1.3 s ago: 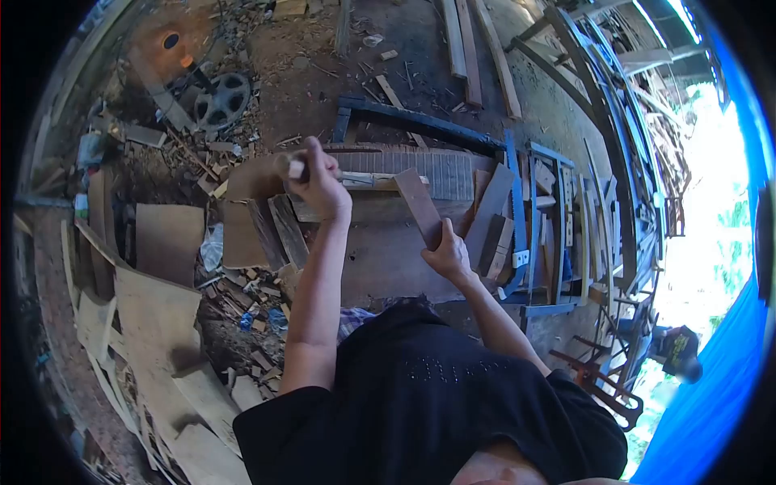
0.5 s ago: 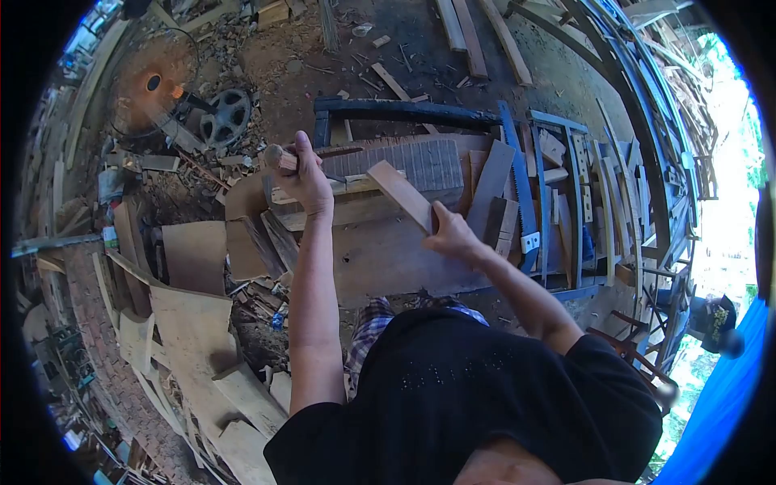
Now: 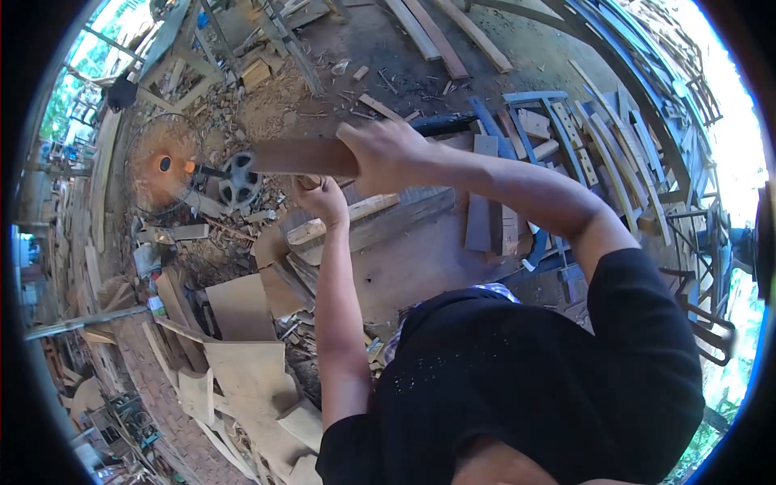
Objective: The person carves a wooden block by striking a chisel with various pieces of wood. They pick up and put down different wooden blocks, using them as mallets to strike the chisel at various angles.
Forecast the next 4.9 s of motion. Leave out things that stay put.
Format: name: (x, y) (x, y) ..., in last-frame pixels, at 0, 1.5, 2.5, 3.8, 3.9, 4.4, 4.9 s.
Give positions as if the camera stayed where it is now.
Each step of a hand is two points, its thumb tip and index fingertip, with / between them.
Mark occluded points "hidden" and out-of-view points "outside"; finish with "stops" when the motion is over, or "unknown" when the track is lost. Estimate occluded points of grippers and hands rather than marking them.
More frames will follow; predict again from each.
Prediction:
wooden-handled chisel: (309, 183) (305, 218) hidden (302, 212) (303, 208) stops
flat reddish-brown wooden block: (306, 158) (404, 203) (195, 157) (416, 200) (421, 194) (414, 186) (351, 151)
left hand: (318, 171)/(310, 168) (303, 191)/(312, 208) (319, 203)/(311, 202) (306, 185)/(310, 199) (307, 183)/(310, 198) (309, 180)/(314, 199) (311, 181)/(317, 199)
right hand: (348, 173)/(344, 136) (435, 239)/(439, 216) (320, 225)/(317, 163) (446, 236)/(449, 212) (450, 233)/(454, 209) (447, 226)/(451, 202) (404, 195)/(404, 161)

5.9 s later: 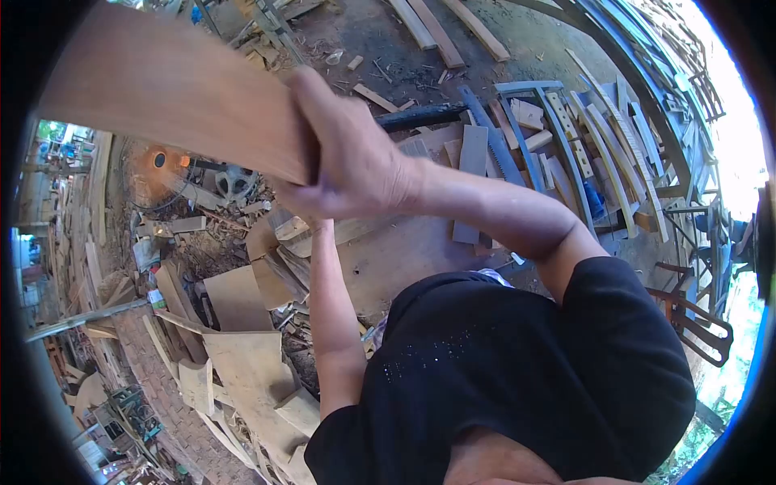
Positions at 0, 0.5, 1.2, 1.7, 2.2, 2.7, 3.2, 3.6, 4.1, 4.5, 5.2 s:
wooden-handled chisel: (291, 189) (292, 189) (277, 216) (280, 204) (284, 187) (291, 167) (281, 196) (278, 219) (281, 190) (285, 178) (285, 180)
flat reddish-brown wooden block: (188, 97) (311, 167) (385, 172) (369, 185) (269, 173) (231, 129) (320, 122) (377, 163) (264, 109) (212, 142) (273, 142)
left hand: (307, 169)/(295, 168) (300, 172)/(295, 176) (275, 191)/(285, 203) (283, 180)/(289, 193) (293, 162)/(284, 164) (301, 152)/(288, 152) (288, 174)/(292, 188) (278, 191)/(287, 205) (291, 171)/(288, 179) (294, 158)/(286, 157) (293, 165)/(290, 169)
right hand: (294, 186)/(293, 120) (361, 194)/(353, 159) (408, 219)/(416, 189) (404, 226)/(404, 188) (303, 182)/(294, 135) (299, 155)/(302, 116) (356, 177)/(360, 140) (393, 204)/(410, 186) (324, 190)/(332, 130) (278, 171)/(277, 129) (332, 188)/(334, 142)

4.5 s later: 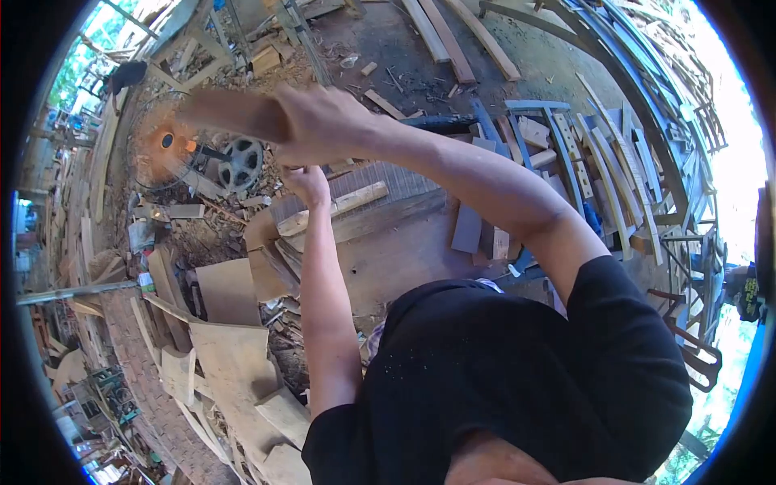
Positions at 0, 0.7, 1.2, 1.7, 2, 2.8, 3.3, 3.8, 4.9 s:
wooden-handled chisel: (295, 169) (296, 169) (290, 199) (292, 196) (286, 202) (278, 211) (292, 209) (292, 205) (297, 215)
flat reddish-brown wooden block: (235, 116) (295, 125) (399, 138) (264, 101) (293, 167) (337, 108) (363, 125) (336, 136) (274, 188)
left hand: (307, 149)/(299, 148) (306, 155)/(302, 158) (296, 173)/(302, 188) (303, 175)/(303, 184) (299, 185)/(290, 184) (283, 182)/(290, 196) (299, 182)/(304, 196) (299, 179)/(302, 195) (295, 195)/(297, 195)
right hand: (296, 153)/(300, 113) (347, 177)/(354, 134) (414, 198)/(419, 158) (345, 185)/(352, 121) (334, 197)/(330, 156) (370, 182)/(378, 133) (395, 192)/(402, 150) (380, 188)/(385, 149) (343, 212)/(334, 170)

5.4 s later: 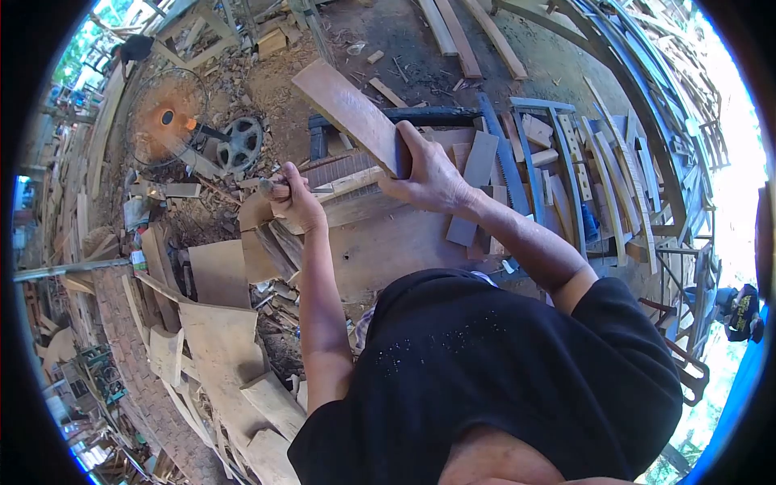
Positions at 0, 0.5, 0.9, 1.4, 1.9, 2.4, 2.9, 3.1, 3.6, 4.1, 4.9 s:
wooden-handled chisel: (280, 190) (287, 188) (285, 196) (286, 197) (277, 207) (289, 198) (283, 193) (287, 202) hidden hidden (284, 191)
flat reddish-brown wooden block: (353, 119) (318, 118) (264, 140) (222, 100) (351, 126) (331, 143) (232, 123) (229, 144) (197, 124) (274, 179) (328, 145)
left hand: (286, 164)/(291, 180) (296, 164)/(297, 177) (298, 178)/(295, 184) (302, 180)/(296, 175) (281, 180)/(288, 193) (296, 171)/(298, 186) (294, 171)/(290, 177) (301, 174)/(293, 173) (314, 175)/(300, 178) (313, 176)/(294, 178) (290, 166)/(296, 180)
right hand: (386, 179)/(396, 143) (371, 182)/(376, 134) (334, 186)/(329, 135) (324, 193)/(318, 125) (389, 181)/(396, 149) (380, 186)/(382, 150) (318, 177)/(316, 117) (306, 183)/(299, 124) (298, 187)/(299, 114) (348, 201)/(340, 159) (381, 188)/(381, 151)

